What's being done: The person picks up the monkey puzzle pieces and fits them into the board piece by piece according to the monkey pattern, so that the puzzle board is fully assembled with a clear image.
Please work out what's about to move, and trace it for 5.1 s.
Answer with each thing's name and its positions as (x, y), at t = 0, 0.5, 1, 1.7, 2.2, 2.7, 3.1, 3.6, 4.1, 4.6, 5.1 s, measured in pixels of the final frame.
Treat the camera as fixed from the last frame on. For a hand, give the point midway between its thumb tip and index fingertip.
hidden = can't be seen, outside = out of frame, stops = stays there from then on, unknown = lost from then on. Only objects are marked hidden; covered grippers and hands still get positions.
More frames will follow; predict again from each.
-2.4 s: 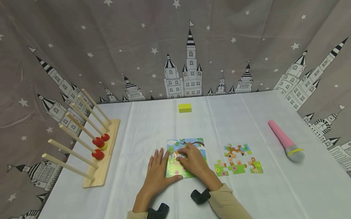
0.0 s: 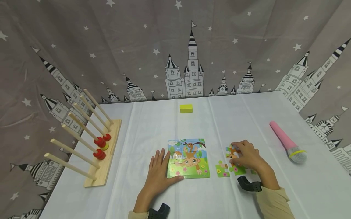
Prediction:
puzzle piece with monkey's body and face: (233, 153) (233, 153) (233, 153) (232, 152) (232, 150) (230, 150) (222, 151) (201, 153) (191, 154) stops
right hand: (223, 152) (223, 152) (222, 152) (222, 150) (221, 148) (218, 151) (209, 151) (190, 154) (179, 155) stops

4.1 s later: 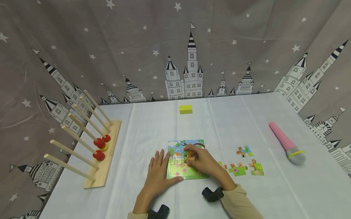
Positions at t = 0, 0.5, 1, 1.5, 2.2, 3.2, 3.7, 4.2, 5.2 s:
right hand: (179, 156) (178, 154) (178, 155) (178, 155) (179, 154) (191, 152) (229, 144) (241, 147) (238, 150)

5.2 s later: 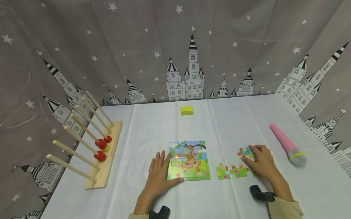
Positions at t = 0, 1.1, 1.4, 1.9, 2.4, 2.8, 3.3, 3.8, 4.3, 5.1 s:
blue puzzle piece with brown tab: (246, 153) (247, 152) (244, 152) (228, 154) (203, 156) (199, 155) stops
right hand: (239, 151) (241, 150) (238, 149) (221, 152) (197, 154) (192, 153) (193, 155) stops

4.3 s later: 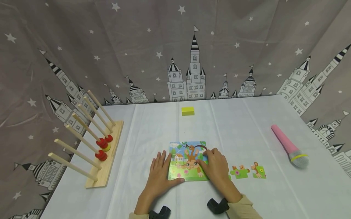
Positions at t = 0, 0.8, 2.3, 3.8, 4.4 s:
right hand: (194, 158) (195, 158) (214, 170) (212, 172) (212, 174)

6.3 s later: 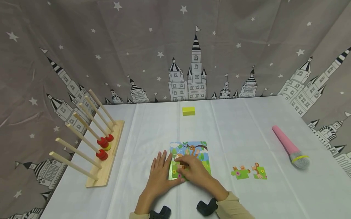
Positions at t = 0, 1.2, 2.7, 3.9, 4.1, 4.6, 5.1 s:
right hand: (169, 164) (169, 166) (233, 159) (234, 169) (234, 170) (234, 171) (232, 167)

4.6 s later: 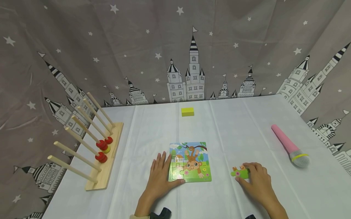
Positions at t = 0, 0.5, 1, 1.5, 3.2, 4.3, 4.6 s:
green edge puzzle piece with pink flower: (241, 173) (240, 173) (238, 173) (234, 175) (190, 172) (188, 174) (188, 174)
right hand: (233, 171) (232, 167) (227, 170) (223, 173) (181, 166) (181, 170) (181, 171)

